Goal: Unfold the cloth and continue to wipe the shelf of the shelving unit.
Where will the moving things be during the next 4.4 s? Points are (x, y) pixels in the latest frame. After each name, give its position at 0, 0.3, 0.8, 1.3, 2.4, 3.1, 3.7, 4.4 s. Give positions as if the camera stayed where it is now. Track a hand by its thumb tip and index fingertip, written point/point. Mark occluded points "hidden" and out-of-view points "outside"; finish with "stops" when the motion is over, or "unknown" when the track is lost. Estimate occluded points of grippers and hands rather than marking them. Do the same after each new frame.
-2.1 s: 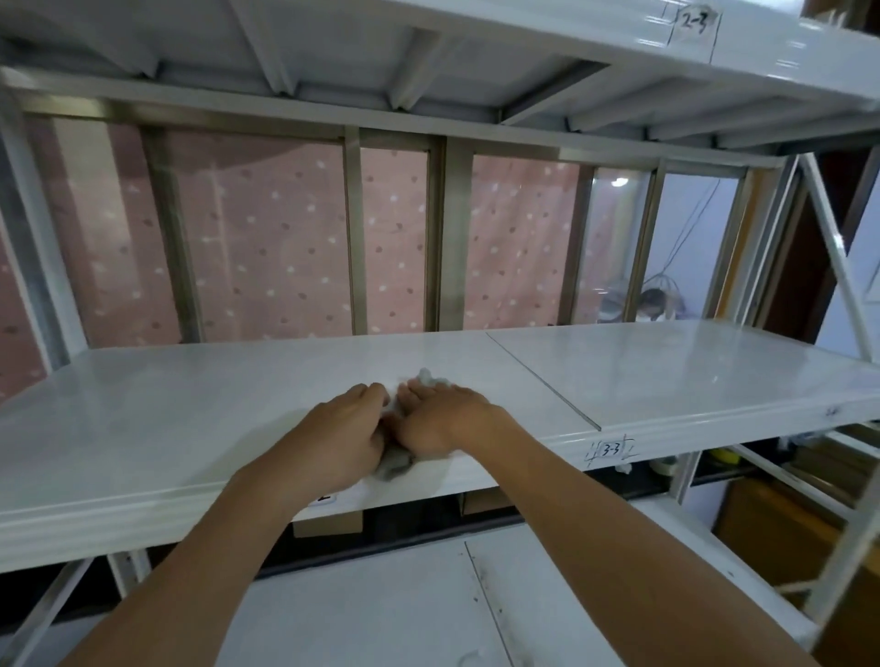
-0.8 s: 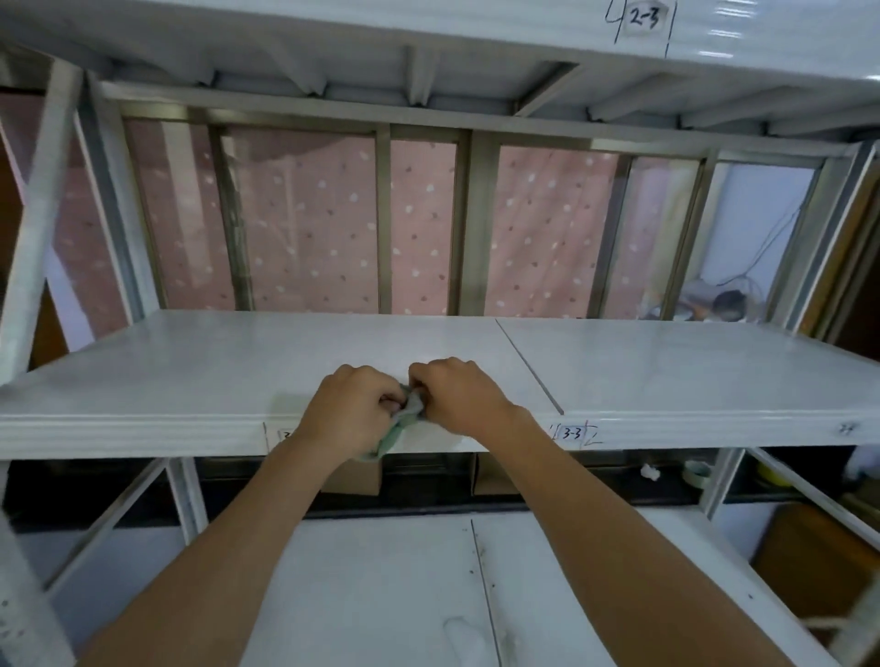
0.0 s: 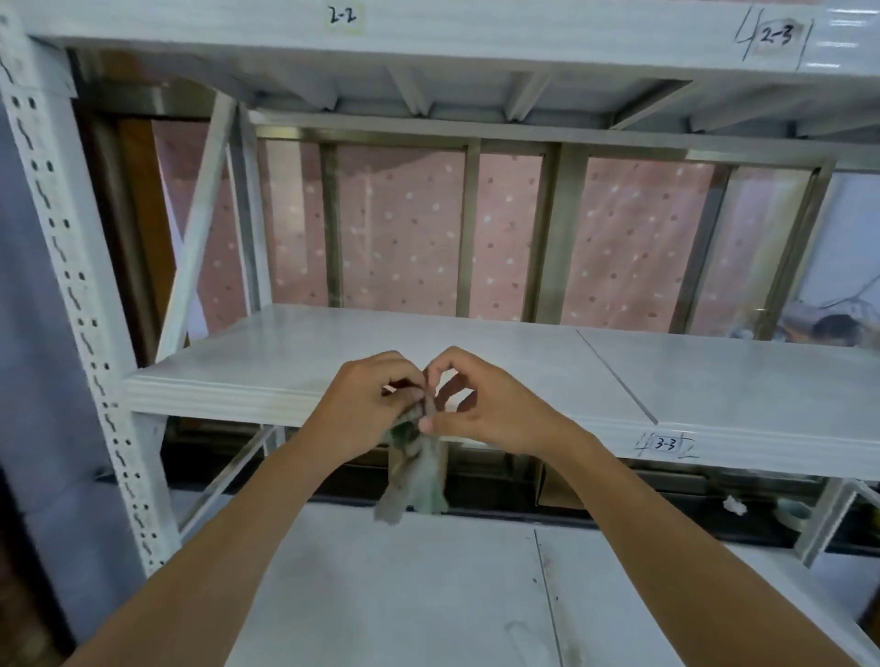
green and grey cleaning cloth: (413, 461) (448, 413) (537, 391) (577, 370) (601, 406) (204, 388) (207, 350) (556, 356)
left hand: (415, 392)/(428, 395) (429, 354)/(438, 355) (525, 354)/(534, 345) (553, 363)/(550, 362) (488, 412)/(481, 414) (161, 386)/(174, 389) (156, 379)/(168, 378) (330, 374)/(319, 366)
right hand: (418, 422)/(428, 391) (469, 458)/(442, 356) (548, 372)/(548, 353) (603, 341)/(579, 348) (607, 377)/(627, 406) (223, 365)/(225, 370) (227, 346)/(212, 348) (556, 363)/(561, 352)

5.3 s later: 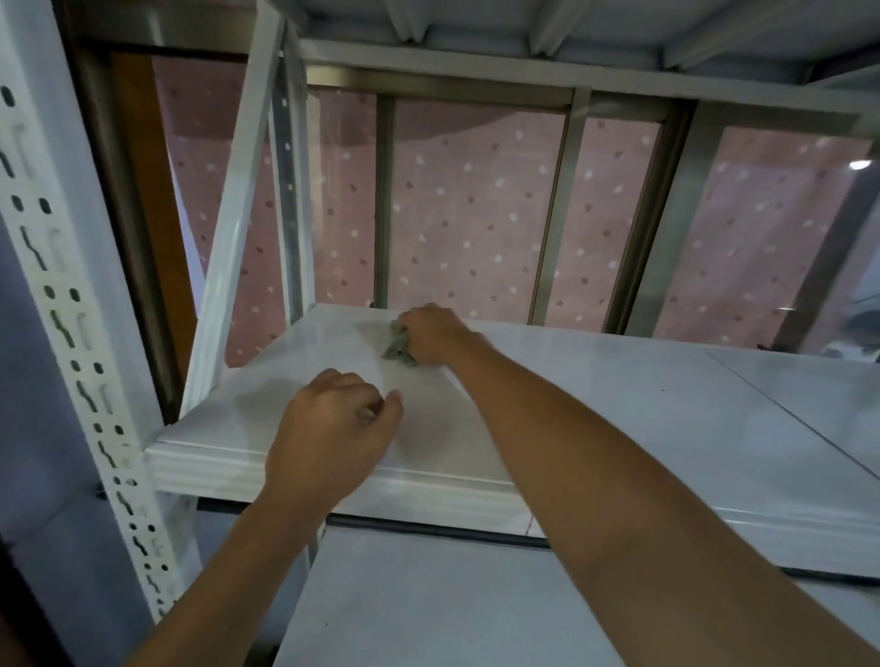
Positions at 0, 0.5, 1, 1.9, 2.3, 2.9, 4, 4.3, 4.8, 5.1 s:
green and grey cleaning cloth: (400, 345) (258, 340) (513, 335) (756, 402) (741, 360) outside (836, 413) outside outside outside
left hand: (388, 386)/(363, 427) (330, 362)/(335, 357) (549, 430)/(540, 425) (868, 484)/(839, 481) outside outside outside outside outside outside
right hand: (409, 353)/(402, 339) (294, 339)/(295, 347) (537, 333)/(532, 326) (760, 405)/(762, 391) (750, 363)/(743, 354) outside (857, 422)/(832, 422) outside outside outside

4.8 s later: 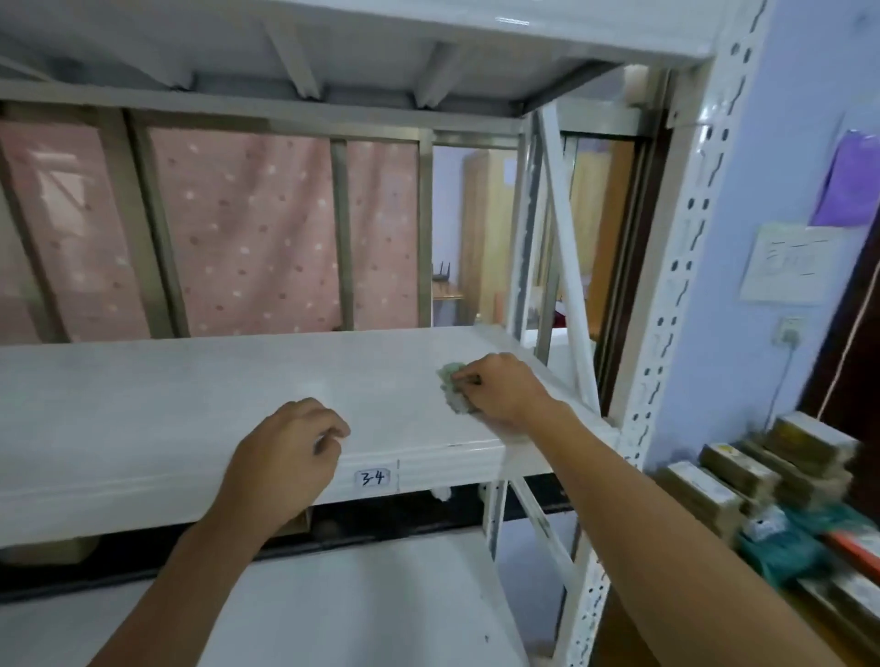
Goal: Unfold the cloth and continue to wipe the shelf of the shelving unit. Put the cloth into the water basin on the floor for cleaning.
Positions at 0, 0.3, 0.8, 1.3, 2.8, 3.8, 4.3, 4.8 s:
green and grey cleaning cloth: (458, 386) (531, 392) (469, 416) (57, 467) (74, 445) (165, 518) (203, 510) (171, 496)
left hand: (329, 439)/(350, 440) (393, 435)/(399, 446) (288, 447)/(292, 461) outside (30, 449)/(32, 418) (147, 388)/(133, 411) (89, 478)/(96, 471) (48, 376)/(77, 366)
right hand: (474, 380)/(457, 383) (541, 392)/(535, 383) (487, 409)/(478, 415) (99, 466)/(96, 464) (91, 423)/(96, 401) (199, 481)/(191, 473) (153, 385)/(196, 423) (294, 497)/(309, 473)

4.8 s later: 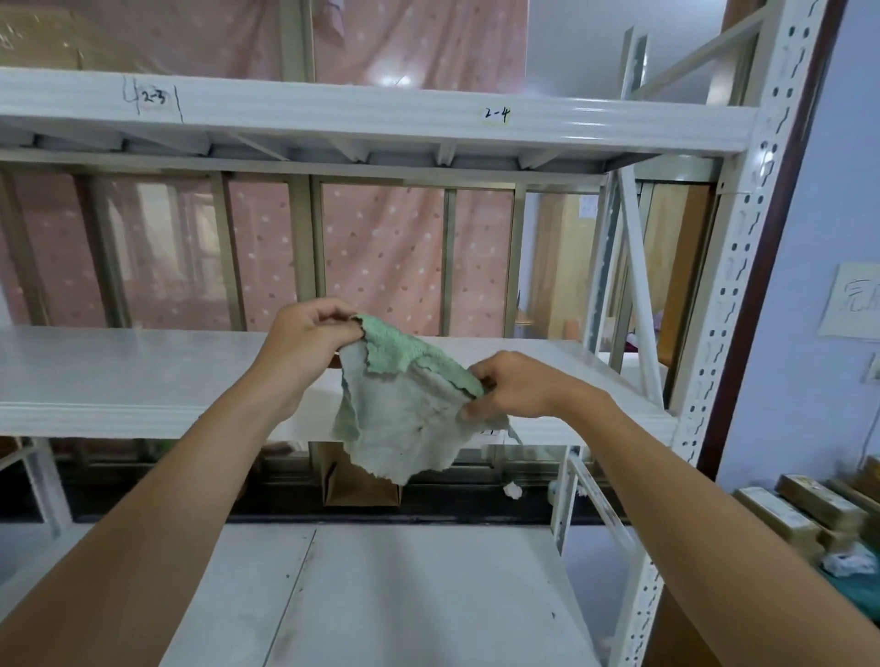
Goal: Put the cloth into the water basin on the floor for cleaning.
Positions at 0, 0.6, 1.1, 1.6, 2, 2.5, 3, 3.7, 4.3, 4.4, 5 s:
green and grey cleaning cloth: (403, 399) (326, 407) (334, 406) (452, 379) (490, 381) (452, 412) (431, 432) (479, 434) (764, 547) (834, 575) outside
left hand: (359, 329)/(370, 325) (376, 310)/(385, 308) (323, 320)/(337, 311) (426, 410)/(428, 394) (452, 393)/(460, 393) (448, 332)/(447, 334) (439, 360)/(438, 359) (485, 374)/(481, 388) (763, 523)/(767, 494) (855, 550)/(857, 530) outside
right hand: (460, 413)/(467, 401) (363, 429)/(373, 404) (395, 373)/(395, 386) (473, 313)/(448, 311) (514, 317)/(504, 318) (556, 425)/(499, 378) (450, 403)/(455, 399) (516, 391)/(513, 376) (797, 512)/(823, 505) outside outside

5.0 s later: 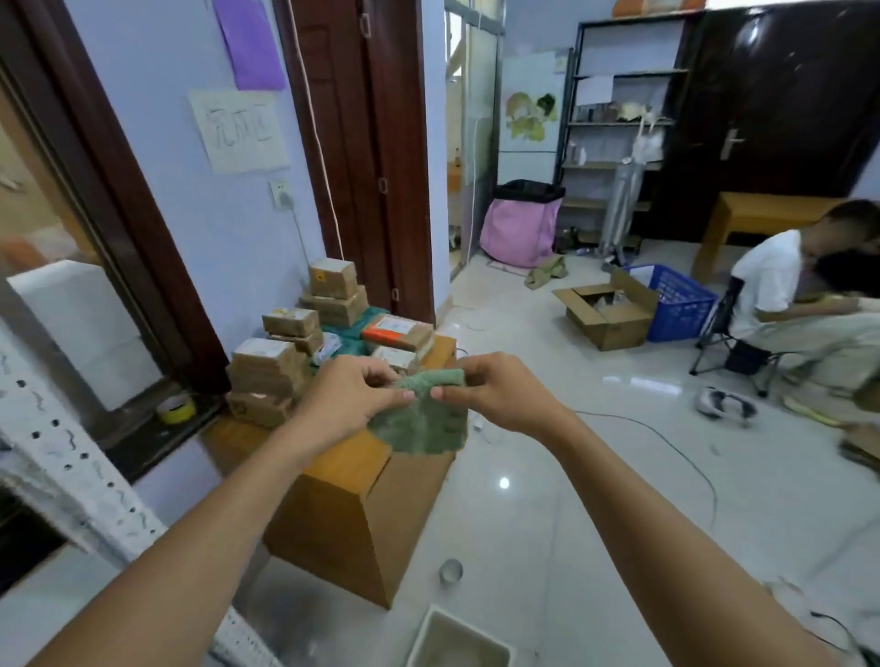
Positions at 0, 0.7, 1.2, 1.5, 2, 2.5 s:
green and grey cleaning cloth: (419, 411) (462, 505) (452, 633) (460, 665) stops
left hand: (413, 391)/(405, 393) (453, 501)/(456, 503) (446, 620)/(445, 619) (452, 652)/(447, 647) outside/(460, 659) outside/(455, 664)
right hand: (429, 387)/(432, 387) (474, 490)/(476, 495) (465, 625)/(465, 626) (469, 664)/(471, 666) outside/(466, 666) outside

